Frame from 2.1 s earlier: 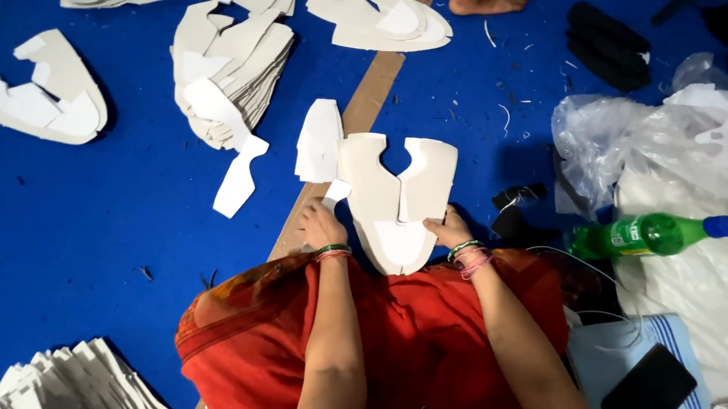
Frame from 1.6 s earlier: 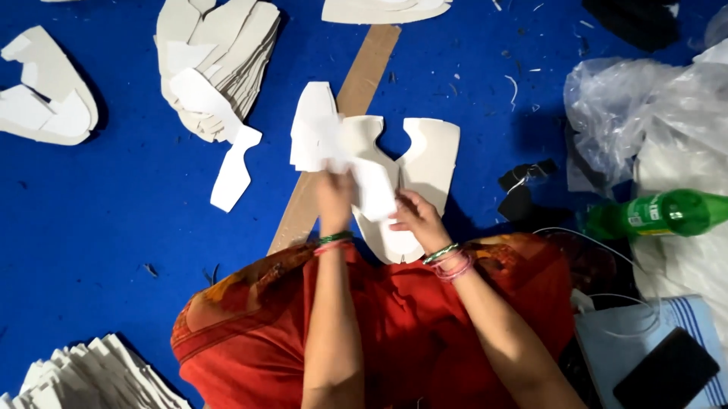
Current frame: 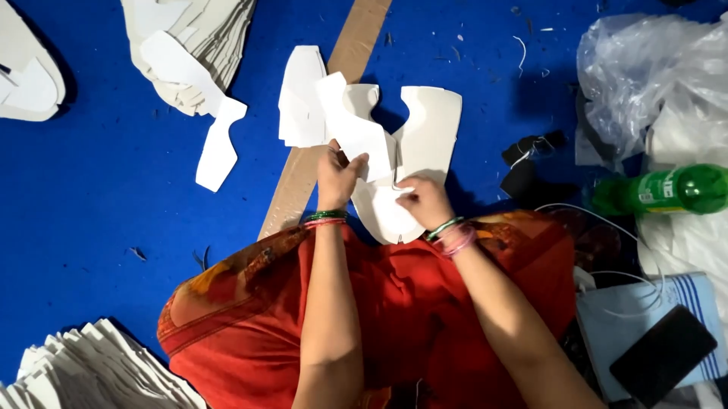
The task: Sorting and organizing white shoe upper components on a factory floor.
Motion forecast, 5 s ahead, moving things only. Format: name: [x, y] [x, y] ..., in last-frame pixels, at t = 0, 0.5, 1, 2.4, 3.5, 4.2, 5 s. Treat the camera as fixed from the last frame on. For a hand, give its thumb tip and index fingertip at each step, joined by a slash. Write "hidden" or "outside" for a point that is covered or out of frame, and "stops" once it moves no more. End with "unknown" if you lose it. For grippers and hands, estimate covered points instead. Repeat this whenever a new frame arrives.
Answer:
white curved reinforcement piece: [355, 131] [370, 139] [371, 139] [378, 150] [379, 159] [373, 152] [373, 152]
white curved reinforcement piece: [218, 147] [218, 147] [218, 147] [218, 147] [218, 147] [231, 139] [225, 184]
left hand: [364, 155]/[357, 145] [370, 163]/[359, 160] [372, 163]/[357, 159] [374, 132]/[359, 123] [385, 114]/[359, 88] [226, 159]/[220, 162] [302, 106]/[286, 97]
right hand: [401, 197]/[401, 182] [399, 201]/[394, 190] [399, 202]/[389, 182] [390, 186]/[386, 176] stops

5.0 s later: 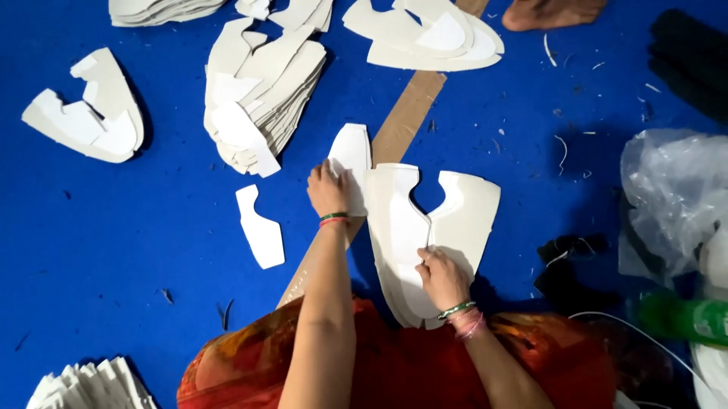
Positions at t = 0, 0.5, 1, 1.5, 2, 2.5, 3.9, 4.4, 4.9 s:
white curved reinforcement piece: hidden hidden [352, 166] [351, 167] [429, 128] [476, 258] [463, 235] stops
left hand: [343, 172]/[330, 162] [340, 165]/[335, 150] [342, 156]/[337, 145] [344, 154]/[341, 153] [396, 149]/[414, 149] [432, 286]/[439, 273] [429, 290]/[431, 274] [436, 298]/[434, 282] [435, 296]/[433, 280]
right hand: [419, 266]/[420, 251] [418, 267]/[419, 253] [417, 274]/[418, 259] [418, 271]/[419, 257] [421, 266]/[422, 259] [489, 256]/[492, 237] [468, 241]/[484, 217] [463, 232]/[482, 209] [475, 207]/[479, 193]

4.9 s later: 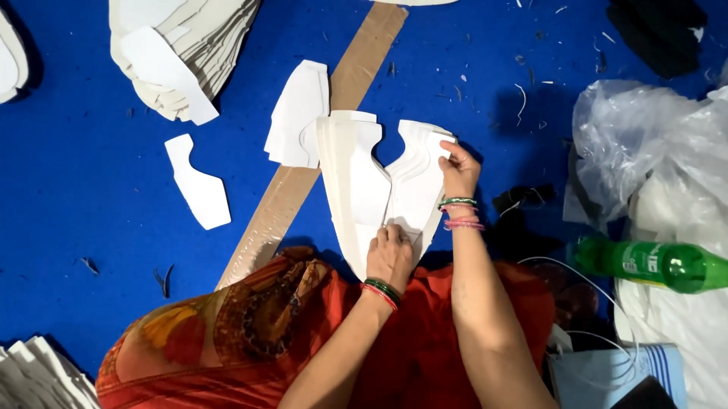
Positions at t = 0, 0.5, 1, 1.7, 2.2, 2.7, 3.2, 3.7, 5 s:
cream U-shaped shoe upper with white toe patch: [387, 199] [387, 199] [387, 199] [387, 199] [387, 199] [379, 205] [402, 202] stops
white curved reinforcement piece: [421, 184] [416, 185] [425, 180] [432, 194] [421, 203] [423, 184] stops
left hand: [402, 248]/[399, 232] [401, 250]/[397, 235] [417, 252]/[408, 246] [383, 270]/[376, 247] [384, 281]/[367, 255] [367, 241]/[342, 226] [367, 187]/[357, 159] [423, 46]/[412, 8] [330, 19]/outside
right hand: [437, 158]/[441, 143] [430, 159]/[433, 143] [418, 195]/[447, 166] [407, 228]/[434, 198] [385, 248]/[417, 215] [396, 215]/[416, 197] [395, 202]/[423, 178] [391, 210]/[415, 189] [396, 210]/[420, 186]

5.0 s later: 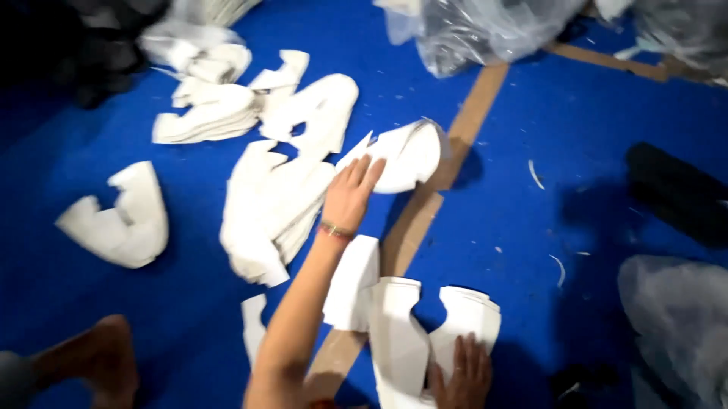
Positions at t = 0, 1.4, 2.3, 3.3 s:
small bunch of cream shoe uppers: [392, 159] [259, 370] stops
cream U-shaped shoe upper with white toe patch: hidden [292, 295] [283, 289] [433, 362]
left hand: [367, 186]/[383, 161] [290, 392]/[286, 373] [258, 345]/[248, 337] [394, 393]/[385, 358]
right hand: [434, 364]/[461, 337] outside outside [467, 393]/[482, 370]

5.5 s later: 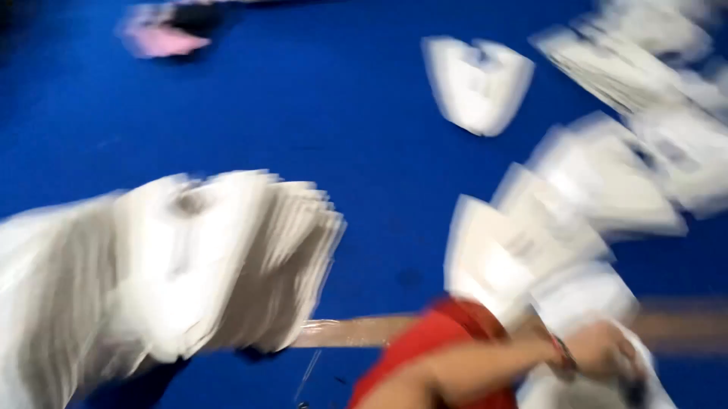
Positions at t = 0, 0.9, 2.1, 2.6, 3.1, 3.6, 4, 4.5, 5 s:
white curved reinforcement piece: [586, 304] [549, 354] [517, 352] [515, 370] [514, 370] [512, 371] [508, 367] [505, 366] [499, 369]
left hand: [590, 352]/[610, 342] [518, 361]/[517, 348] [489, 360]/[485, 344] [484, 374]/[480, 356] [481, 374]/[481, 359] [481, 376]/[482, 358] [478, 370]/[481, 349] [488, 365]/[489, 341] [511, 337]/[514, 327]
right hand: [646, 320]/[632, 297] outside outside outside outside outside/[475, 401] outside/[472, 398] outside/[472, 394] outside/[467, 399]

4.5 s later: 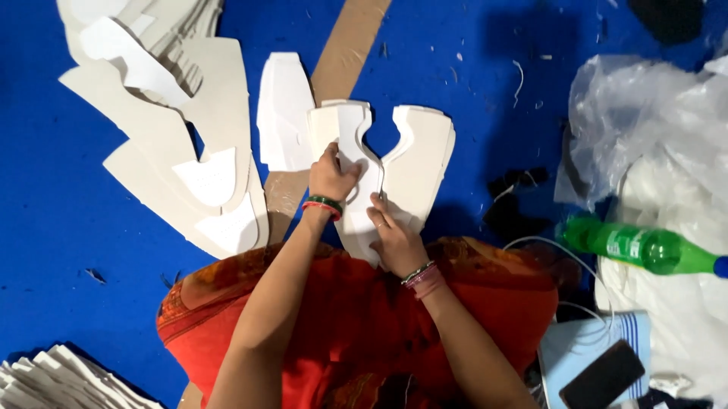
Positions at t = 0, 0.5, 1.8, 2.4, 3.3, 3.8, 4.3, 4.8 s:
white curved reinforcement piece: [359, 159] [360, 166] [385, 161] stops
white curved reinforcement piece: hidden hidden hidden [297, 129] [494, 197] [472, 163] [451, 146] [448, 143]
left hand: [358, 165]/[338, 147] [344, 121]/[336, 110] [302, 163]/[306, 152] [324, 160]/[307, 154] [430, 178]/[430, 153] [407, 225]/[407, 196] [417, 231]/[414, 201] [420, 227]/[414, 199]
right hand: [375, 242]/[369, 208] [376, 250]/[372, 214] [388, 255]/[384, 221] [380, 251]/[382, 213] [486, 203]/[486, 189] [471, 173]/[477, 152] [448, 158]/[461, 136] [442, 157]/[459, 134]

